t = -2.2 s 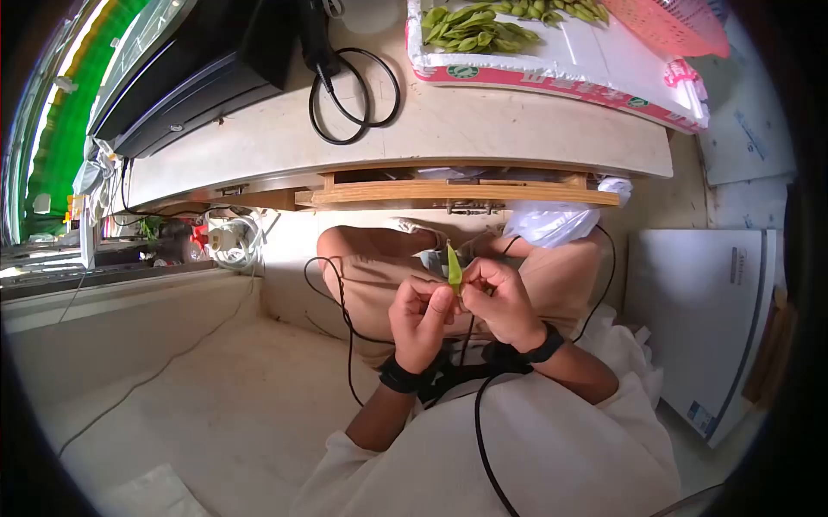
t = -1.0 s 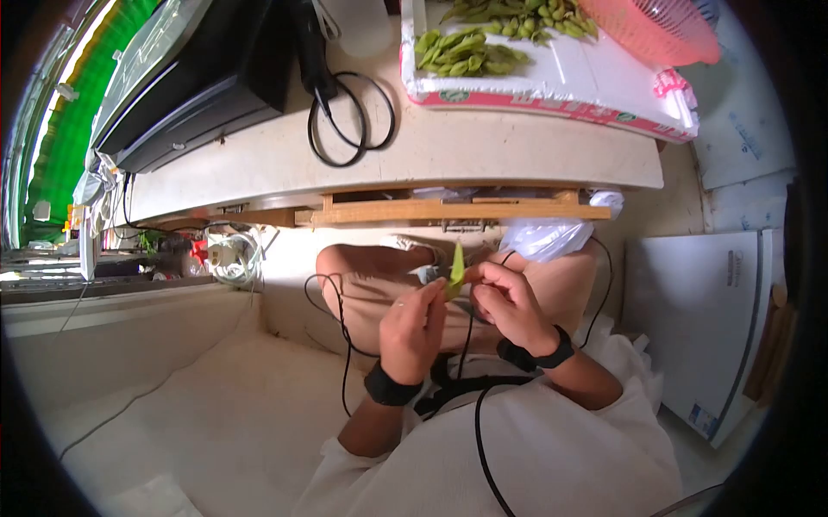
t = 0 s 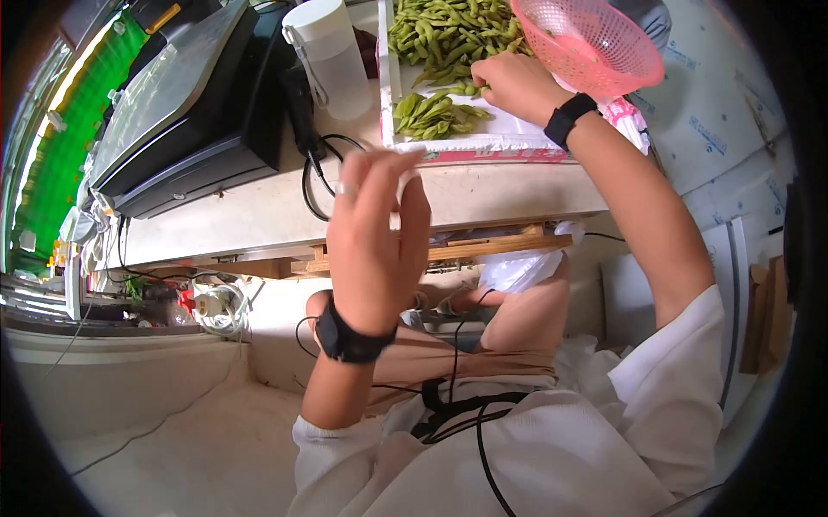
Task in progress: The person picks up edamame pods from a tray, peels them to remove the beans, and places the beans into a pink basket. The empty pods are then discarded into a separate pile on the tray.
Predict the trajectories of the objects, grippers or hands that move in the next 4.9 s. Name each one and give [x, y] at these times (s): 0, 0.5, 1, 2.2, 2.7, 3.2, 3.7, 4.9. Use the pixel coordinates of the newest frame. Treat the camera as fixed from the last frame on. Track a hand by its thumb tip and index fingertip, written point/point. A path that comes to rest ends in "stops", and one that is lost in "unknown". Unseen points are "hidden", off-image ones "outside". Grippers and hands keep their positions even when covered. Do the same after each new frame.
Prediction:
green edamame pod: [476, 90] [510, 199] [447, 335] [447, 338] [450, 339] [451, 326] [447, 328] [437, 313]
left hand: [405, 185]/[412, 162] [413, 341]/[419, 322] [439, 345]/[436, 336] [441, 345]/[444, 338] [443, 344]/[446, 339] [446, 338]/[439, 326] [443, 339]/[443, 330] [427, 315]/[429, 306]
right hand: [490, 89]/[488, 82] [524, 196]/[505, 192] [455, 338]/[446, 325] [455, 337]/[453, 337] [455, 337]/[456, 336] [458, 326]/[461, 324] [455, 335]/[459, 333] [490, 307]/[476, 312]

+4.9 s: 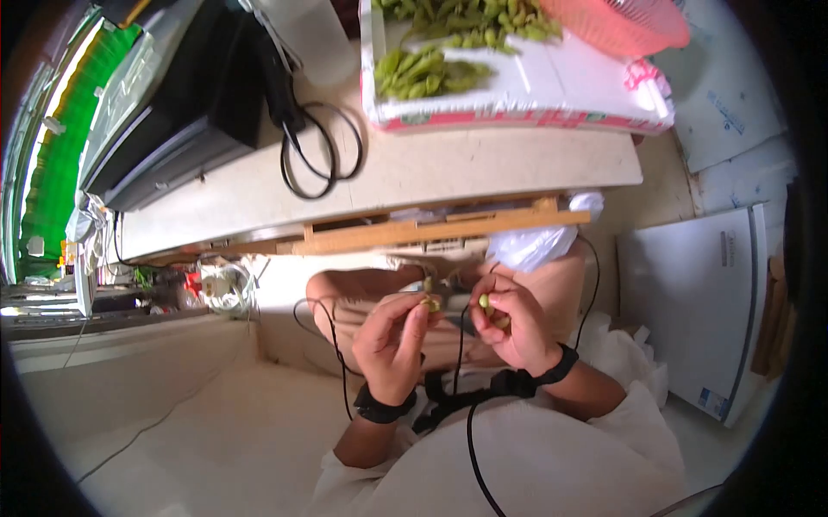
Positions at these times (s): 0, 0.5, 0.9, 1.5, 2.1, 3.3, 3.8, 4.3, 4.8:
green edamame pod: [431, 304] [398, 49] hidden hidden hidden hidden hidden hidden hidden
green edamame pod: hidden hidden hidden [504, 46] [427, 332] [456, 327] [453, 327] [441, 320] [438, 337]
handful of shelled green beans: [492, 311] [525, 316] [606, 172] [546, 246] [476, 316] [486, 324] hidden hidden hidden
left hand: [418, 307]/[422, 296] [395, 52]/[387, 48] [411, 221]/[419, 189] [385, 358]/[392, 345] [405, 355]/[395, 323] [453, 342]/[441, 325] [445, 340]/[449, 333] [428, 329]/[437, 325] [429, 337]/[441, 340]
right hand: [494, 295]/[477, 300] [512, 290]/[494, 299] [563, 172]/[544, 174] [516, 41]/[524, 41] [432, 338]/[425, 328] [461, 324]/[463, 323] [458, 333]/[462, 334] [461, 327]/[460, 316] [448, 343]/[442, 322]

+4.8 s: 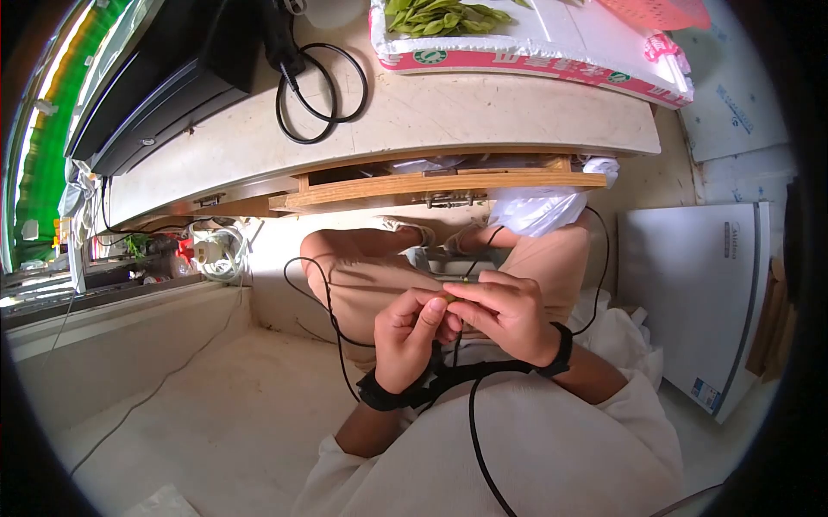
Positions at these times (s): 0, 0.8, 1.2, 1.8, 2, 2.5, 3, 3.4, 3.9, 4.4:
green edamame pod: [446, 300] [468, 297] [459, 296] [537, 19] [495, 14] hidden hidden hidden hidden hidden
green edamame pod: hidden hidden hidden hidden hidden hidden outside [443, 303] [459, 301] [465, 305]
handful of shelled green beans: hidden [496, 286] [503, 274] outside hidden hidden hidden hidden [512, 298] [507, 289]
left hand: [436, 300]/[448, 304] [450, 294]/[465, 299] [434, 292]/[446, 294] [423, 303]/[431, 284] [416, 314]/[425, 298] [375, 315]/[388, 302] [367, 315]/[378, 302] [442, 312]/[443, 299] [451, 313]/[453, 303] [456, 311]/[459, 308]
right hand: [457, 307]/[452, 283] [500, 287]/[492, 284] [483, 281]/[478, 286] outside/[546, 1] outside outside outside [463, 317]/[475, 307] [474, 306]/[467, 293] [476, 305]/[469, 303]

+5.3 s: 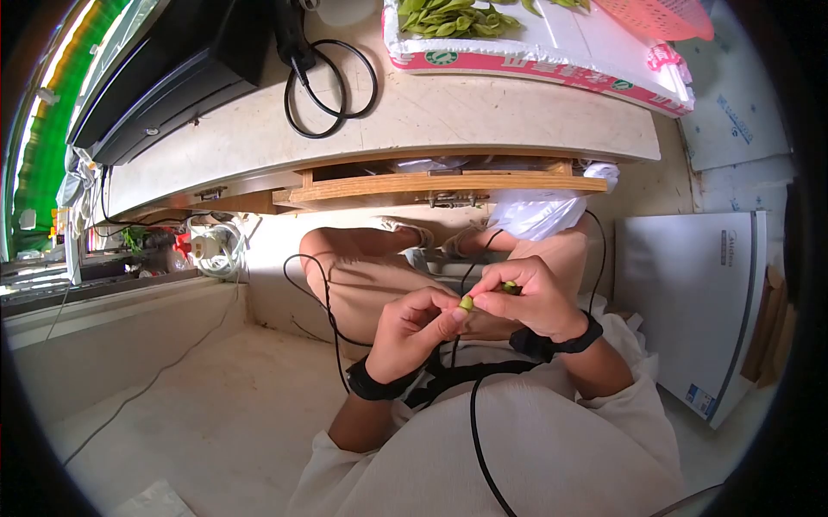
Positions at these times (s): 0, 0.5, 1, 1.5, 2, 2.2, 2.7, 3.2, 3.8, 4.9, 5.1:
green edamame pod: [467, 304] [465, 299] [468, 290] [458, 286] [466, 294] [467, 295] [475, 309] [452, 246] hidden hidden hidden
handful of shelled green beans: [510, 286] [506, 282] [502, 273] [494, 283] [492, 286] [493, 270] [493, 281] [516, 283] [538, 285] hidden hidden
left hand: [457, 315]/[461, 312] [456, 309]/[460, 310] [467, 308]/[468, 305] [448, 291]/[451, 286] [455, 300]/[453, 293] [453, 297]/[452, 292] [460, 307]/[461, 293] [446, 270]/[456, 267] [369, 275]/[378, 270] [469, 258]/[468, 255] [462, 251]/[461, 249]
right hand: [481, 300]/[472, 300] [480, 296]/[471, 296] [476, 286]/[477, 287] [468, 291]/[470, 290] [465, 302]/[466, 290] [483, 281]/[478, 276] [479, 299]/[478, 293] [483, 249]/[469, 260] [529, 266]/[515, 267] [642, 278]/[631, 276] [635, 292]/[625, 296]

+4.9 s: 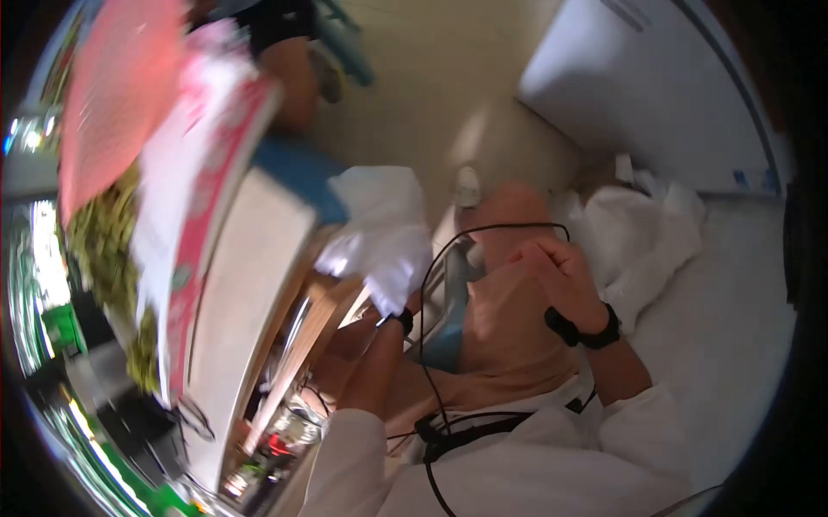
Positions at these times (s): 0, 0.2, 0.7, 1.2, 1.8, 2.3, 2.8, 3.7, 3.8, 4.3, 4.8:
handful of shelled green beans: hidden hidden hidden hidden hidden [526, 71] [376, 41] [136, 87] stops
pink plastic basket: [119, 97] [119, 97] [119, 97] [119, 97] [119, 97] [119, 97] [119, 97] [87, 107] [93, 100] [105, 78] [104, 76]
left hand: [422, 295]/[422, 289] [415, 291]/[415, 287] [415, 283]/[412, 281] [413, 238]/[410, 242] [428, 242]/[427, 246] [437, 315]/[437, 307] [141, 468]/[134, 469] [341, 515]/[332, 510] [339, 511]/[331, 508] [331, 497]/[328, 493] [332, 495]/[327, 489]
right hand: [530, 247]/[515, 258] [559, 226]/[553, 240] [597, 168]/[592, 202] [593, 132]/[583, 146] [635, 167]/[622, 190] [547, 33]/[511, 33] unknown

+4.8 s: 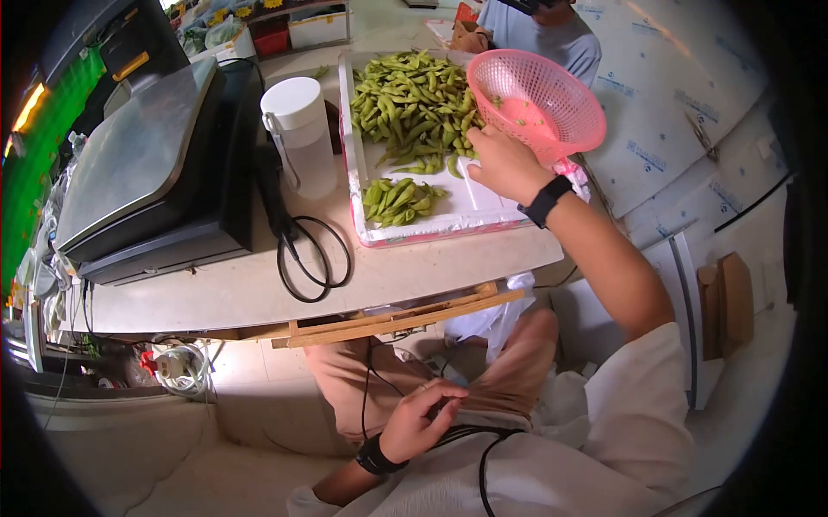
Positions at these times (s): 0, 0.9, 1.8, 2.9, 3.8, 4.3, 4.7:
small bunch of edamame pods: [471, 141] [497, 143] [457, 352] [458, 366] [464, 369] [461, 370] [464, 380]
left hand: [455, 405]/[463, 393] [442, 395]/[450, 386] [442, 330]/[464, 328] [474, 369]/[468, 368] [471, 372]/[469, 357] [465, 373]/[466, 363] [467, 379]/[467, 374]
right hand: [478, 167]/[474, 145] [500, 152]/[500, 138] [489, 375]/[486, 360] [478, 362]/[480, 364] [478, 362]/[483, 365] [475, 370]/[477, 356] [474, 379]/[474, 370]

